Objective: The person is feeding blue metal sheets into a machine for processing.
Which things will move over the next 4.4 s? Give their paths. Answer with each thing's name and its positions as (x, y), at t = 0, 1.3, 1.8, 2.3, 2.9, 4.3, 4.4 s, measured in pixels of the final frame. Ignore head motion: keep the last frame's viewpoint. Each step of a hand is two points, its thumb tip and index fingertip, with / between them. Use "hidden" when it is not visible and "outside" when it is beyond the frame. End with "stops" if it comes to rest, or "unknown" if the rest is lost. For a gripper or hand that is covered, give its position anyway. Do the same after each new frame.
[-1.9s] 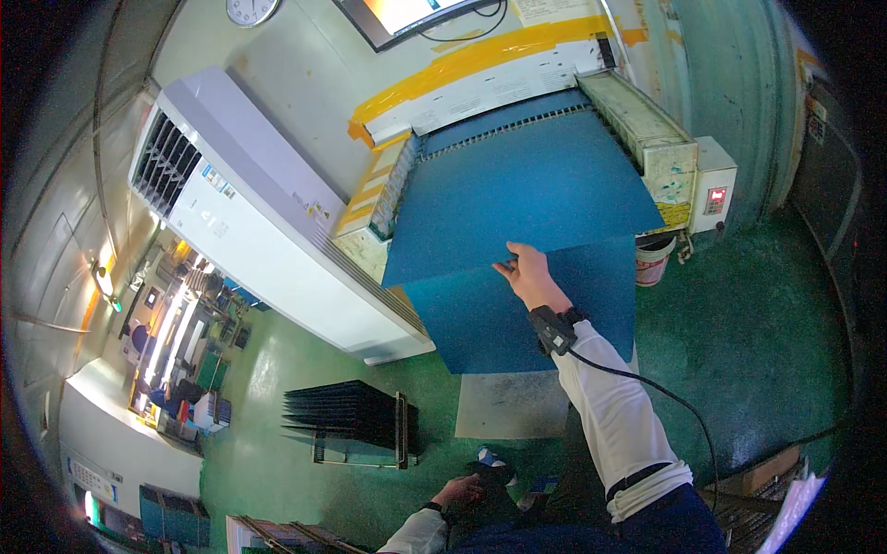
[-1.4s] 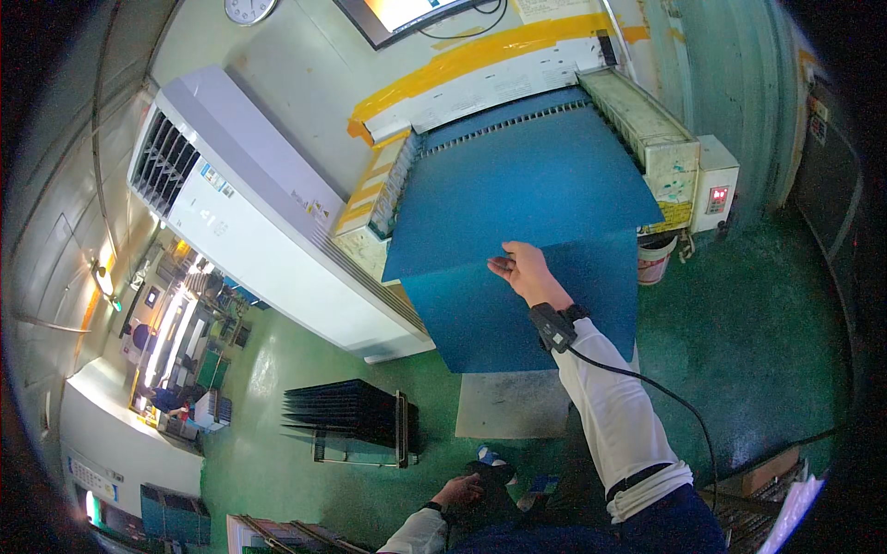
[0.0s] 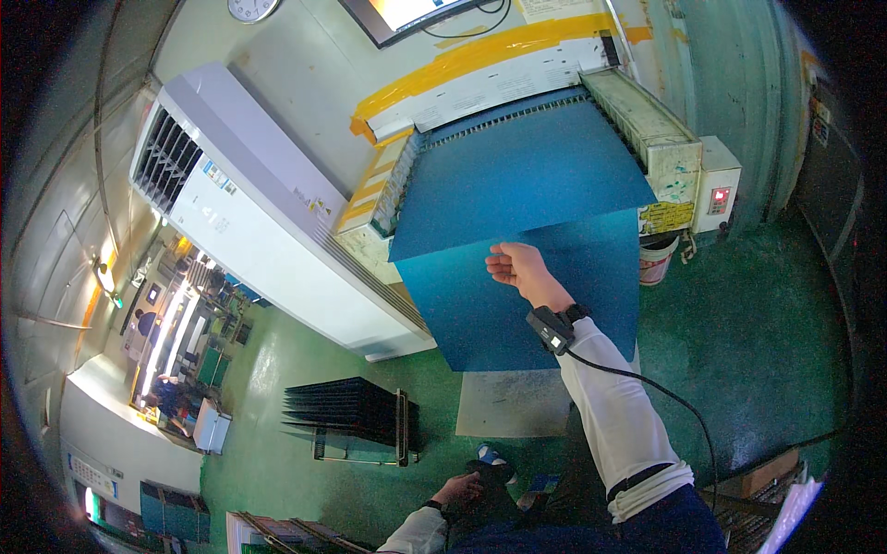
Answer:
blue metal sheet: (517, 303) (517, 303) (517, 303) (517, 303) (517, 303) (434, 335) (425, 341)
right hand: (503, 245)/(493, 251) (508, 246)/(504, 251) (512, 246)/(506, 250) (512, 248)/(508, 251) (608, 222)/(610, 218) (582, 219)/(609, 218) (578, 227)/(603, 223)

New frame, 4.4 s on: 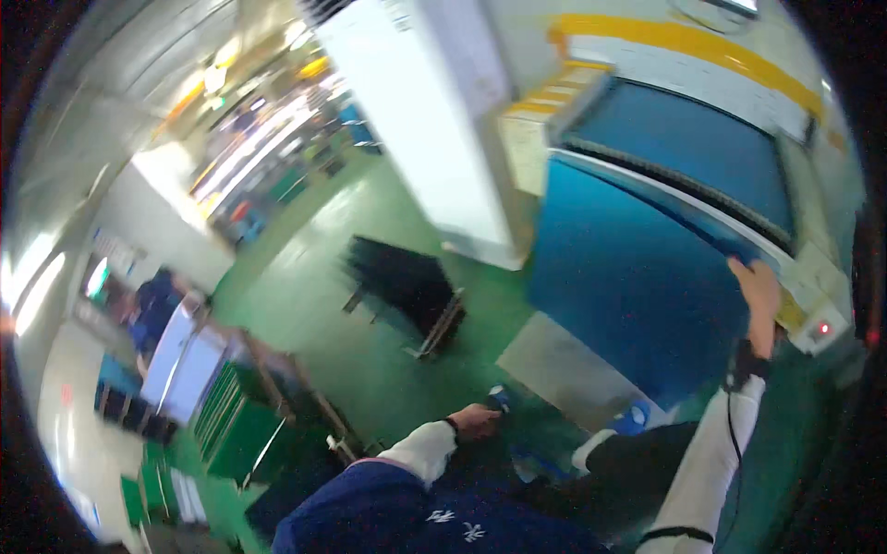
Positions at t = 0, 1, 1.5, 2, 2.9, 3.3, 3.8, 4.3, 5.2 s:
blue metal sheet: (633, 277) (604, 288) (595, 299) (585, 320) (603, 297) (596, 296) (588, 309) (613, 262) (691, 154)
left hand: (499, 417)/(496, 422) (490, 416)/(490, 425) (490, 412)/(492, 421) (493, 417)/(494, 415) (494, 418)/(498, 426) (493, 422)/(493, 429) (494, 421)/(494, 428) (485, 422)/(488, 425) (475, 427)/(478, 430)
right hand: (738, 262)/(754, 276) (646, 253)/(652, 226) (634, 269)/(640, 245) (619, 288)/(622, 274) (653, 262)/(659, 238) (649, 265)/(657, 240) (627, 285)/(635, 259) (685, 236)/(694, 208) (707, 242)/(703, 240)

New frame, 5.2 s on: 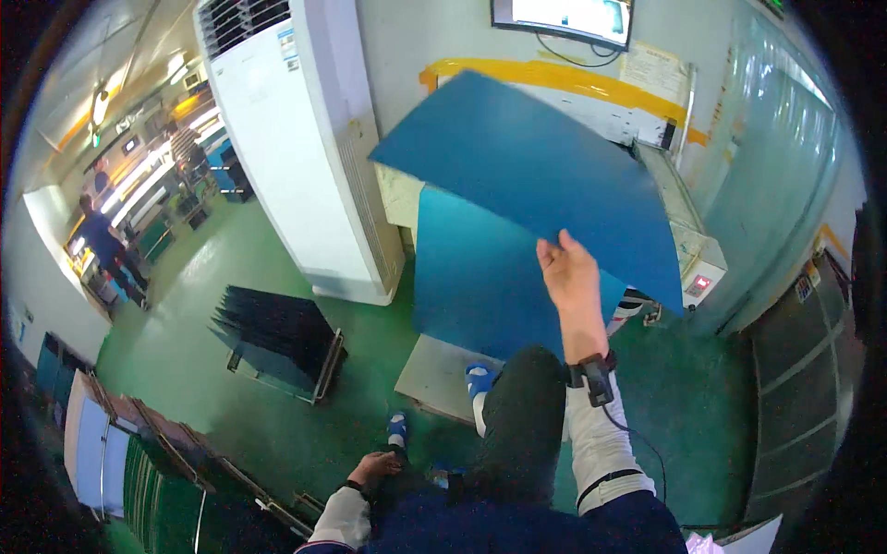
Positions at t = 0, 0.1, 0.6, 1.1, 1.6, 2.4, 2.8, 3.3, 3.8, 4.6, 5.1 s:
blue metal sheet: (547, 169) (547, 187) (544, 210) (538, 208) (541, 200) (541, 202) (535, 198) (539, 196) (544, 193) (539, 188) (527, 180)
right hand: (568, 234)/(565, 233) (557, 243)/(554, 243) (539, 254)/(537, 256) (534, 253)/(533, 254) (527, 234)/(527, 237) (534, 242)/(534, 244) (530, 238)/(529, 242) (533, 235)/(532, 239) (540, 233)/(539, 235) (541, 229)/(539, 231) (527, 228)/(526, 227)

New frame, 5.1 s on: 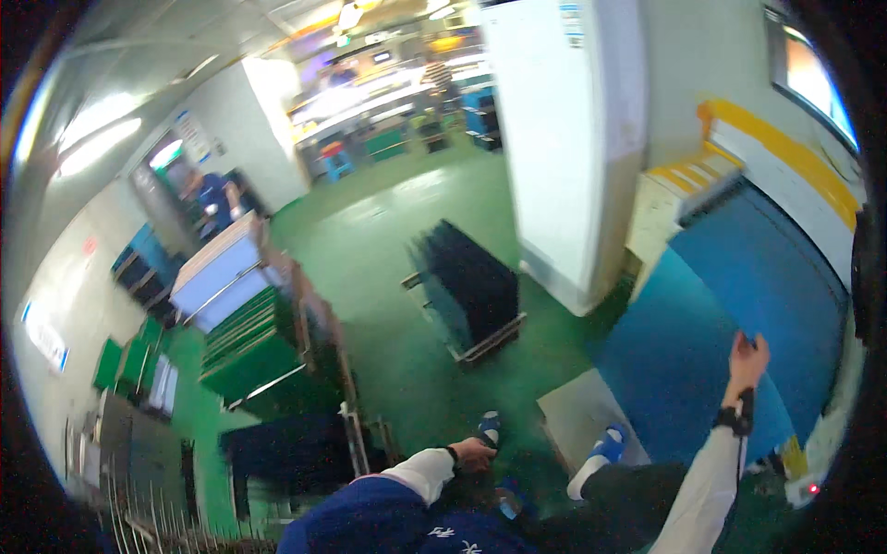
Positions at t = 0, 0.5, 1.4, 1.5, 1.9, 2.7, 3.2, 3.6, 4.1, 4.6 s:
blue metal sheet: (771, 284) (780, 295) (766, 286) (770, 284) (776, 282) (796, 273) stops
blue metal sheet: (682, 367) (682, 367) (682, 367) (682, 367) (682, 367) (682, 367) (682, 367) (682, 367) (682, 367) (715, 385)
right hand: (751, 338)/(750, 335) (776, 337)/(769, 335) (753, 334)/(759, 324) unknown

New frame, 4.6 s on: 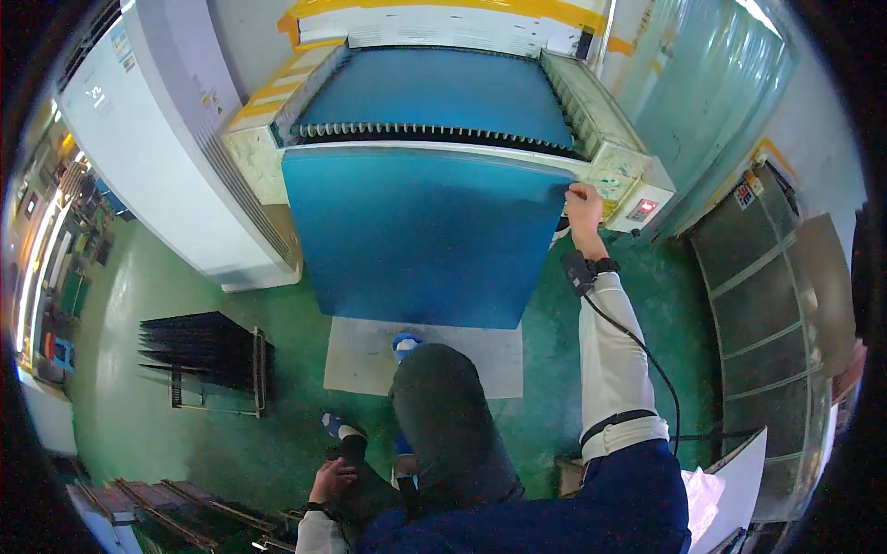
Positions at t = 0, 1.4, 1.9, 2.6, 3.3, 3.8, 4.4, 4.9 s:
blue metal sheet: (427, 238) (425, 234) (425, 236) (425, 248) (433, 277) (422, 257) (400, 264) (396, 263)
left hand: (338, 460)/(341, 462) (346, 457)/(349, 461) (345, 458)/(350, 461) (324, 436)/(329, 439) (257, 253)/(234, 252) (265, 234)/(233, 236) (263, 253)/(231, 250) (257, 270)/(224, 263)
right hand: (569, 191)/(572, 188) (576, 175)/(581, 192) (579, 184)/(577, 196) (600, 231)/(595, 230) (609, 281)/(602, 280) (606, 243)/(602, 241) (459, 275)/(471, 257) (425, 265)/(419, 237)

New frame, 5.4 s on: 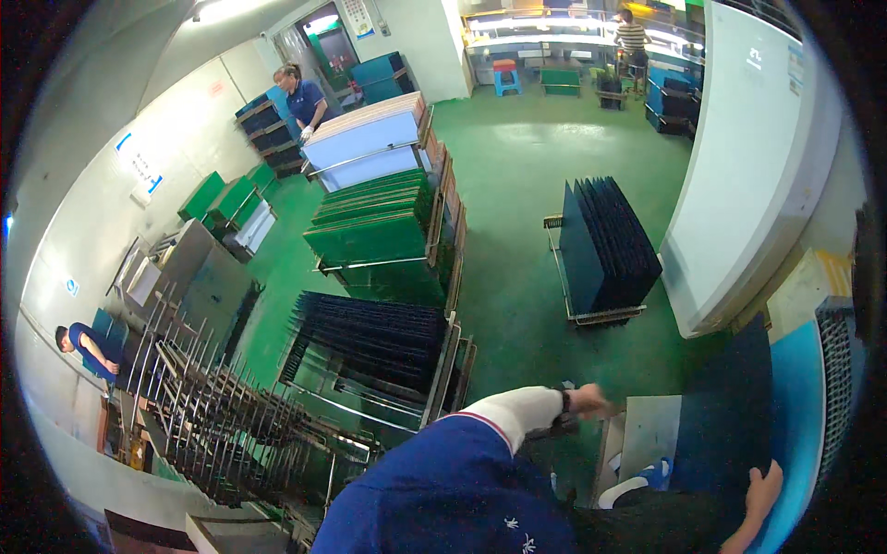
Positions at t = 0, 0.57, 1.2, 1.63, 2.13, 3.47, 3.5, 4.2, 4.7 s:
blue metal sheet: (726, 436) (728, 430) (734, 431) (737, 432) (740, 432) (809, 422) (819, 420) hidden hidden
left hand: (605, 410)/(596, 412) (562, 415)/(555, 422) (560, 419)/(553, 426) (554, 429)/(554, 430) (552, 431)/(552, 431) (552, 423)/(551, 427) (554, 421)/(552, 427) (544, 418)/(544, 420) (545, 417)/(545, 420)
right hand: (756, 477)/(775, 462) (764, 470)/(781, 454) (773, 463)/(788, 449) stops

